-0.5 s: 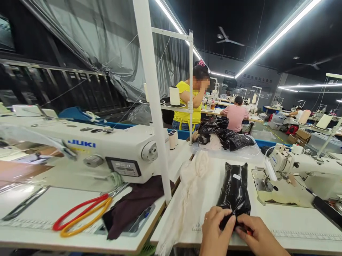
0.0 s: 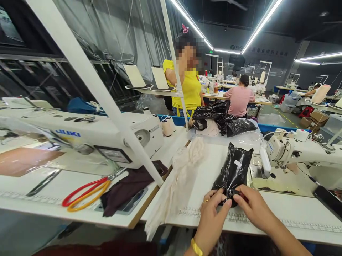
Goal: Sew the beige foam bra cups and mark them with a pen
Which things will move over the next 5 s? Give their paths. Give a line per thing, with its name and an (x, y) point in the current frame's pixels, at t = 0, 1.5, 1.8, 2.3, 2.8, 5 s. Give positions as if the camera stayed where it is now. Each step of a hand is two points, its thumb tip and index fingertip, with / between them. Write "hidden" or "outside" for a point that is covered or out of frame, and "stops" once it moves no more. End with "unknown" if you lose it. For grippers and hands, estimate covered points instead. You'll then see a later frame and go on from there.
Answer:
black plastic bag: (234, 173) (230, 157) (238, 144) (241, 146) (246, 144) (245, 144)
left hand: (228, 200)/(229, 204) (235, 133)/(227, 131) (244, 120)/(236, 119) (248, 124)/(246, 121) (233, 152)/(237, 154) (239, 174)/(237, 175)
right hand: (235, 194)/(236, 199) (240, 195)/(233, 195) (244, 181)/(237, 169) (243, 177)/(240, 166) (245, 169)/(245, 170) (248, 163)/(244, 162)

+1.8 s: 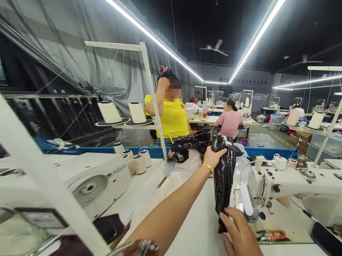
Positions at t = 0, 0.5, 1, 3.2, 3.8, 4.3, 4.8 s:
black plastic bag: (223, 178) (229, 177) stops
beige foam bra cup: hidden hidden hidden (218, 214) (218, 233) (223, 250) (220, 255)
left hand: (226, 150)/(219, 148) (234, 151)/(232, 148) (217, 190)/(222, 192) (221, 225)/(220, 226) (220, 247)/(223, 230) (209, 247)/(206, 246) (205, 251)/(204, 252)
right hand: (231, 233)/(220, 216) (231, 225)/(227, 208) (232, 213)/(234, 212) (234, 204)/(231, 202) (222, 249)/(223, 219) (236, 233)/(232, 218) outside/(234, 252)

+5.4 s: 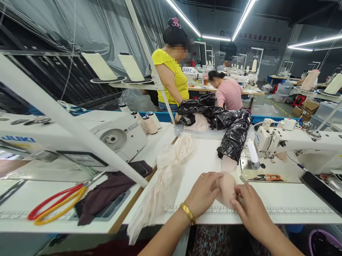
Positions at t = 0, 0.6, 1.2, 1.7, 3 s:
small beige foam pad: (229, 164) (229, 164) (227, 165) (230, 166) (205, 181)
left hand: (215, 190)/(223, 177) (223, 196)/(219, 179) (220, 207)/(220, 178) (214, 194)/(216, 174) (203, 181)/(207, 176)
right hand: (236, 198)/(234, 191) (231, 206)/(225, 200) (239, 177)/(232, 170) (241, 175)/(235, 168) (233, 185)/(228, 182)

